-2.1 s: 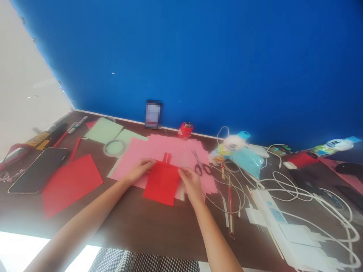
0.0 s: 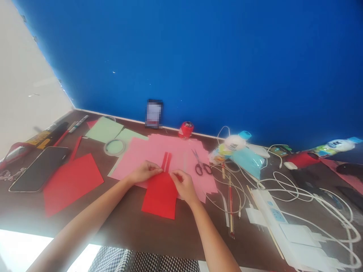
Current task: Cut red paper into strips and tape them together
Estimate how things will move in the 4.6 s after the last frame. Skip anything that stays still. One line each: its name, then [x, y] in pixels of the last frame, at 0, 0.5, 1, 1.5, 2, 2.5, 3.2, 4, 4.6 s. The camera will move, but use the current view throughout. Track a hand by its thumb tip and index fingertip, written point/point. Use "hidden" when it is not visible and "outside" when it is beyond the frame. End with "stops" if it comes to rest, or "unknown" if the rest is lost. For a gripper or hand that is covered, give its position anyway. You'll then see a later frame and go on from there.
small red paper sheet: [161, 195] [164, 192] [162, 184] [162, 183] [164, 187] [164, 188] [160, 191] [157, 188] [162, 188]
left hand: [163, 169]/[163, 176] [160, 167]/[165, 173] [157, 162]/[161, 166] [157, 163]/[161, 163] [156, 164]/[161, 166] [162, 167]/[162, 170] [164, 170]/[163, 177] [159, 165]/[157, 174] [162, 169]/[161, 177]
right hand: [172, 173]/[170, 176] [176, 171]/[174, 174] [179, 170]/[179, 167] [178, 171]/[178, 169] [182, 172]/[178, 172] [175, 172]/[175, 171] [172, 174]/[170, 176] [175, 175]/[173, 180] [176, 175]/[174, 171]

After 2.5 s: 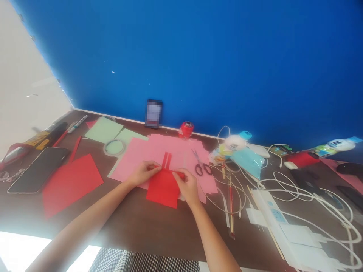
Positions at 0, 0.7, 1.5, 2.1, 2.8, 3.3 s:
small red paper sheet: [164, 188] [160, 191] [156, 189] [162, 189] [160, 199] [162, 192]
left hand: [161, 167]/[161, 170] [163, 170]/[163, 177] [158, 165]/[157, 174] [162, 169]/[160, 177] [165, 175]/[164, 180] [160, 168]/[158, 178]
right hand: [174, 173]/[174, 172] [172, 175]/[170, 176] [174, 175]/[173, 180] [176, 175]/[174, 171] [170, 178]/[167, 183] [175, 174]/[173, 178]

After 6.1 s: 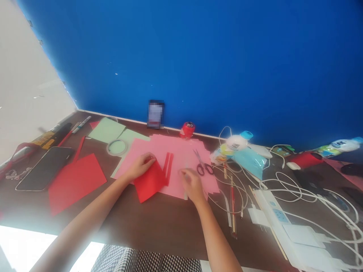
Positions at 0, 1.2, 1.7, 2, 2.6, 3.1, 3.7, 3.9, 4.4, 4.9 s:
small red paper sheet: [150, 180] [140, 168] stops
black-handled scissors: [202, 164] [187, 164] [154, 154] [159, 153] [167, 153] [166, 165] [156, 171] [155, 176] [155, 168] [155, 164]
narrow red paper strip: [169, 169] [169, 169] [169, 169] [169, 169] [169, 169] [160, 166] [156, 160] stops
left hand: [154, 159]/[157, 161] [154, 173]/[154, 155] stops
right hand: [183, 173]/[180, 172] [187, 167]/[189, 157] [162, 159]/[158, 149] [154, 157]/[156, 146] [160, 157]/[165, 161] [164, 160]/[166, 174] [162, 169]/[152, 166] [159, 175]/[151, 171] [158, 166]/[150, 162] [154, 164]/[148, 158]

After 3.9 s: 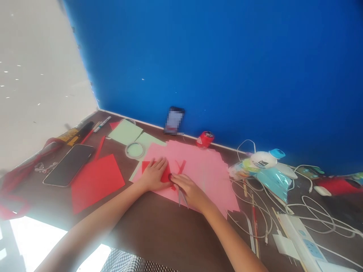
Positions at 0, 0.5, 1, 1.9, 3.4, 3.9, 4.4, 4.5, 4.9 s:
small red paper sheet: [157, 172] [157, 172] [157, 172] [157, 173] [185, 193] [181, 195] [177, 199] stops
black-handled scissors: [178, 187] [175, 178] [176, 174] hidden [210, 183] [207, 184] [205, 184] [207, 185] [208, 184]
left hand: [171, 182]/[169, 161] [171, 182]/[168, 159] [171, 182]/[168, 159] [167, 182]/[167, 160] [179, 171]/[181, 175] [178, 173]/[178, 174] [178, 173]/[179, 181] [178, 174]/[179, 178] [178, 173]/[177, 177]
right hand: [177, 185]/[169, 180] [175, 175]/[167, 170] [171, 173]/[166, 165] unknown

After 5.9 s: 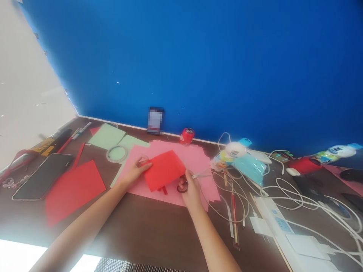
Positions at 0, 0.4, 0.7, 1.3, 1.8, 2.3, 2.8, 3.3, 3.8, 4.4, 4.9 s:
small red paper sheet: [164, 170] [162, 166] [153, 158] [154, 159] [154, 158] [150, 156] [147, 154] [152, 159] stops
black-handled scissors: [188, 180] [185, 180] [180, 177] [175, 178] [182, 172] [179, 175] [181, 173] [177, 177] stops
left hand: [152, 164]/[152, 157] [154, 165]/[157, 163] [146, 159]/[147, 155] [146, 158]/[147, 155] [146, 158]/[146, 154] [142, 157]/[142, 153] [140, 157]/[140, 154] [144, 159]/[144, 155] stops
right hand: [187, 169]/[185, 174] [182, 172]/[180, 170] [178, 177]/[178, 166] [174, 182]/[180, 164] [178, 176]/[187, 162] [176, 178]/[176, 172] [179, 177]/[175, 173] [176, 179]/[172, 178] stops

